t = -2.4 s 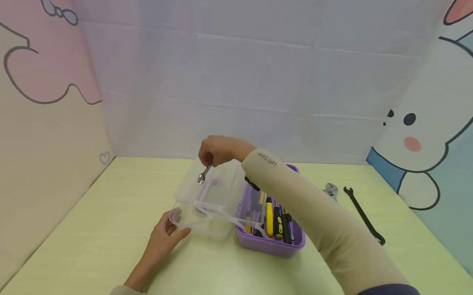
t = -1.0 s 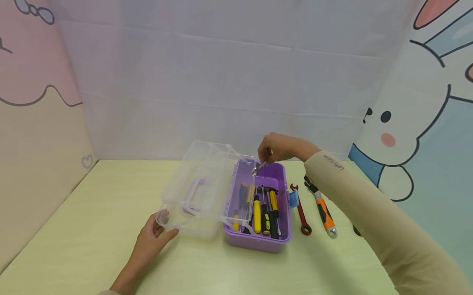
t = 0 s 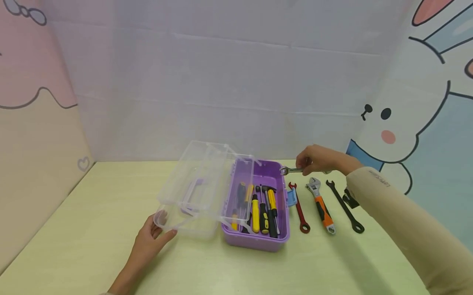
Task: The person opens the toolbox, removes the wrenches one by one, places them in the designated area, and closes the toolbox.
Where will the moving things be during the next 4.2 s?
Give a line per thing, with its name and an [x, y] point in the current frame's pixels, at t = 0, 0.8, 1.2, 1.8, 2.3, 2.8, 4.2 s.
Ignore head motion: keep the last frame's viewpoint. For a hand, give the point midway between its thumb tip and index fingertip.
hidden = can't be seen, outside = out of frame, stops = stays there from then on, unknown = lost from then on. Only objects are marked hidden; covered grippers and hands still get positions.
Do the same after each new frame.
silver open-end wrench: hidden [335, 179] [341, 183] [352, 191] [357, 198] [359, 201] [358, 204]

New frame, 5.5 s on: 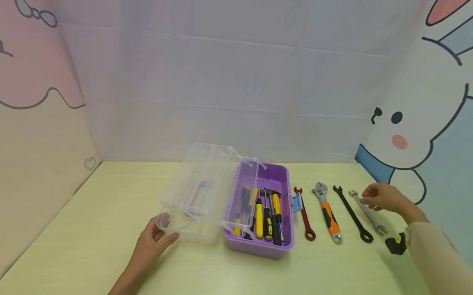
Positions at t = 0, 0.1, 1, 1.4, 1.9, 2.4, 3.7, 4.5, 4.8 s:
right hand: [361, 201] [358, 201] [331, 196] [321, 196] [309, 195] [299, 199] [293, 199] stops

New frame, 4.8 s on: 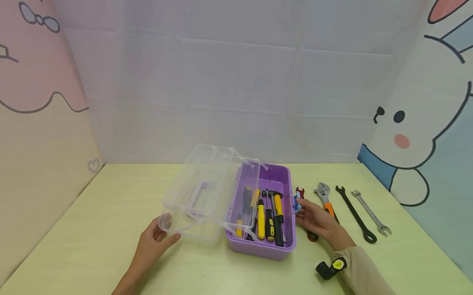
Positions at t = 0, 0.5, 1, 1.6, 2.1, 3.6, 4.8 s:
purple toolbox with clear lid: [242, 206] [242, 206] [241, 206] [242, 205] [243, 205] [256, 203] [261, 204]
left hand: [173, 224] [172, 221] [171, 217] [170, 213] [174, 200] [230, 196] [273, 221]

